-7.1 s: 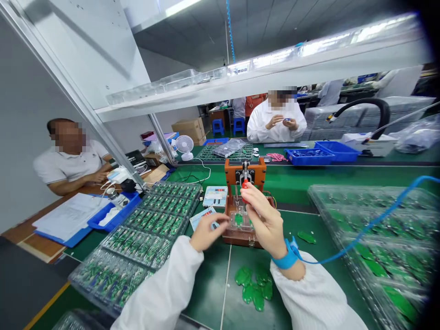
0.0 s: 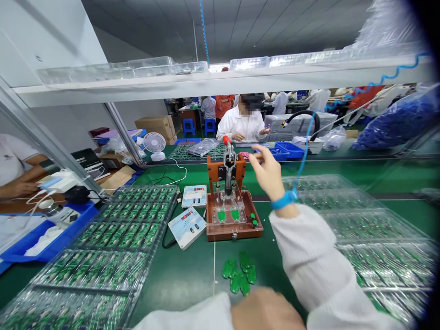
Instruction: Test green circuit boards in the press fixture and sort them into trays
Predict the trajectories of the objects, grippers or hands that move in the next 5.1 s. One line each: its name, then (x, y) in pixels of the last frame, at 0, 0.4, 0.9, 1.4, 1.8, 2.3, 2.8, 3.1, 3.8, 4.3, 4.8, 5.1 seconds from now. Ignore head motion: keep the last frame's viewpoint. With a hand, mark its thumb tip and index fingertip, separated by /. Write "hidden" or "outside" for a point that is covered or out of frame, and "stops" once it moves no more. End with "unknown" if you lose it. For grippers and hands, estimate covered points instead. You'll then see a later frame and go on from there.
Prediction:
green oval circuit board: (221, 215) (222, 214) (238, 232) (292, 181) (289, 185) hidden hidden hidden hidden hidden hidden hidden
green oval circuit board: (235, 214) (236, 215) (243, 227) (293, 178) (290, 183) hidden hidden hidden hidden hidden hidden hidden
green oval circuit board: (228, 269) (228, 269) (228, 269) (228, 269) (228, 269) (228, 269) (233, 266) (230, 268) (220, 215) stops
green oval circuit board: (244, 261) (244, 261) (244, 261) (244, 261) (244, 261) (244, 261) (245, 260) (244, 263) (236, 214) stops
left hand: (282, 303)/(284, 309) (219, 213)/(220, 206) (230, 231)/(224, 230) (231, 237)/(236, 235) (230, 236)/(236, 235) (231, 235)/(235, 233) (231, 270)/(234, 268) (225, 278)/(233, 271) (222, 220)/(221, 215) (223, 218)/(222, 216) (234, 242)/(236, 237) (246, 257)/(250, 246)
right hand: (248, 157)/(247, 151) (236, 211)/(232, 207) (240, 226)/(238, 224) (289, 169)/(291, 169) (287, 172)/(289, 172) (302, 151)/(300, 155) (250, 256)/(246, 255) (247, 267)/(241, 256) (236, 219)/(233, 212) (235, 220)/(234, 215) (255, 172)/(250, 166) (230, 130)/(227, 137)

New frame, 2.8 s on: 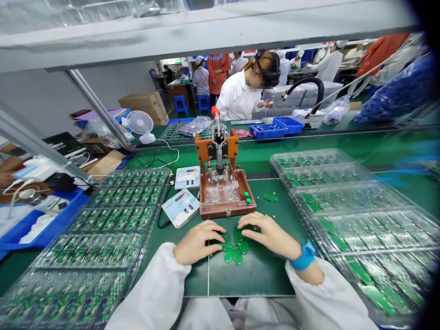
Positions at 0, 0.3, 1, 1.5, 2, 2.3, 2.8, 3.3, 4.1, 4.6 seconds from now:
red-handled press lever: (214, 111) (214, 111) (214, 111) (214, 111) (214, 111) (214, 113) (216, 135) (218, 158) (222, 165) (222, 164)
green oval circuit board: (226, 241) (224, 243) (214, 196) stops
green oval circuit board: (238, 236) (238, 237) (229, 194) stops
left hand: (223, 245)/(227, 244) (219, 252)/(226, 246) (215, 200)/(214, 196) (216, 199)/(215, 197) (227, 221)/(228, 216) (239, 233)/(243, 223) (238, 232)/(243, 225) (238, 232)/(244, 226) (214, 211)/(214, 213) (192, 211)/(190, 184)
right hand: (242, 233)/(238, 232) (240, 242)/(234, 232) (229, 199)/(227, 192) (228, 200)/(227, 195) (249, 150)/(243, 143) (219, 99)/(216, 109) (224, 138)/(206, 115) (227, 180)/(213, 166) (226, 180)/(219, 165) (225, 180)/(219, 165)

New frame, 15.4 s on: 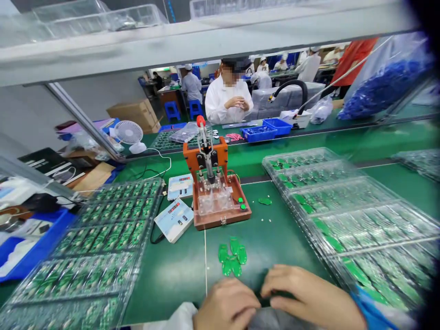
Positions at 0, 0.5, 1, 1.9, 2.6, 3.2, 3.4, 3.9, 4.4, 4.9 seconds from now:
red-handled press lever: (200, 120) (200, 120) (200, 120) (200, 120) (200, 120) (199, 118) (195, 116) (207, 170) (208, 175) (209, 174)
green oval circuit board: (223, 253) (223, 251) (205, 216) (208, 205) stops
green oval circuit board: (234, 246) (236, 250) (235, 228) (223, 201) stops
left hand: (254, 307)/(260, 306) (221, 261)/(225, 255) (205, 223)/(206, 217) (206, 210)/(209, 206) (206, 220)/(208, 213) (223, 237)/(228, 234) (224, 236)/(228, 233) (224, 234)/(229, 233) (224, 234)/(229, 233) (226, 240)/(226, 236)
right hand: (267, 303)/(260, 308) (236, 256)/(230, 249) (238, 235)/(233, 223) (224, 207)/(219, 193) (235, 189)/(233, 183) (193, 99)/(193, 116) (189, 103)/(183, 96) (214, 177)/(194, 164) (219, 189)/(204, 181) (221, 188)/(206, 179)

